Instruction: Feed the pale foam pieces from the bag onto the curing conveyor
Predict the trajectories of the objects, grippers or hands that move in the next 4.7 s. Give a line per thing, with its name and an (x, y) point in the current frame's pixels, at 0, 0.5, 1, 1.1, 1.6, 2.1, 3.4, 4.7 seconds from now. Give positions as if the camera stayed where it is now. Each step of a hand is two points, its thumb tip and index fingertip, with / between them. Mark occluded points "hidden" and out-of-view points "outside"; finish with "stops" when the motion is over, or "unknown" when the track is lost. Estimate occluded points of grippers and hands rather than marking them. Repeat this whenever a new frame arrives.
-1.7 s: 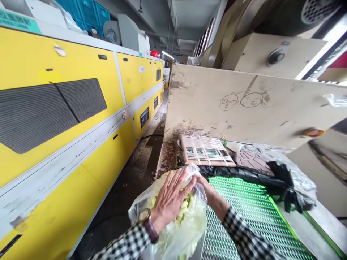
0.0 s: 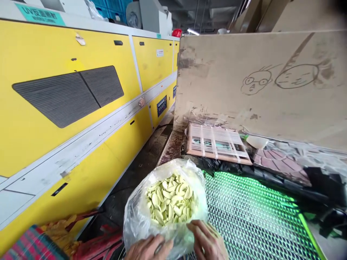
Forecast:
handful of pale foam pieces: hidden hidden (164, 197) (162, 196) (158, 191) (170, 198) (238, 242) (247, 251)
pale foam piece: hidden hidden hidden (181, 190) (187, 209) (236, 231) (242, 179) hidden
pale foam piece: hidden hidden hidden hidden hidden hidden (257, 242) (252, 184)
right hand: (195, 235)/(186, 227) (182, 201)/(178, 194) (185, 197)/(185, 196) (186, 199)/(185, 198) (193, 214)/(192, 216) (245, 232)/(244, 234) (259, 242)/(258, 248) outside

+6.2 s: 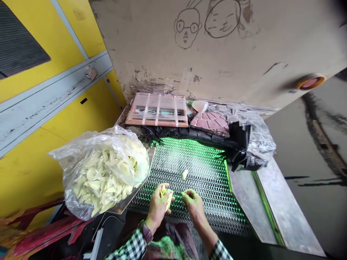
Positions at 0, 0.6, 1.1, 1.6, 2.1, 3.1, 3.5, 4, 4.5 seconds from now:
handful of pale foam pieces: (167, 196) (165, 193) (167, 194) (166, 194) (158, 187) (162, 194) (161, 194) (160, 196) (169, 199)
pale foam piece: hidden (179, 190) (183, 175) (183, 175) (183, 175) hidden hidden hidden hidden
pale foam piece: hidden hidden hidden hidden (183, 189) (179, 152) (179, 152) hidden hidden
pale foam piece: hidden hidden hidden hidden hidden (178, 177) (179, 182) (181, 165) (181, 165)
pale foam piece: hidden hidden hidden hidden hidden hidden hidden (179, 191) (182, 172)
left hand: (172, 189)/(170, 186) (169, 185)/(167, 183) (169, 185)/(166, 183) (169, 184)/(165, 182) (162, 180)/(159, 179) (166, 191)/(166, 192) (165, 191)/(166, 191) (168, 191)/(167, 196) (175, 197)/(176, 196)
right hand: (181, 192)/(183, 197) (178, 190)/(180, 196) (174, 205)/(169, 205) (173, 197)/(174, 201) (187, 189)/(189, 193) (179, 183)/(176, 177) (184, 189)/(178, 180) (182, 188)/(181, 191) (178, 192)/(179, 198)

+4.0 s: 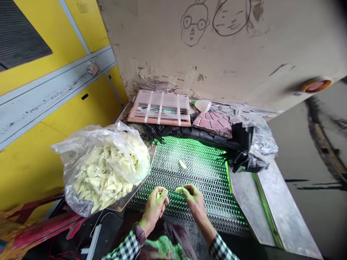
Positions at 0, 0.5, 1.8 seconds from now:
handful of pale foam pieces: (161, 194) (169, 198) (163, 191)
pale foam piece: (179, 190) (184, 171) hidden
left hand: (169, 190)/(167, 194) (175, 196)/(176, 196) (167, 189)/(166, 184)
right hand: (182, 187)/(182, 190) (179, 191)/(180, 198) (171, 203)/(170, 200)

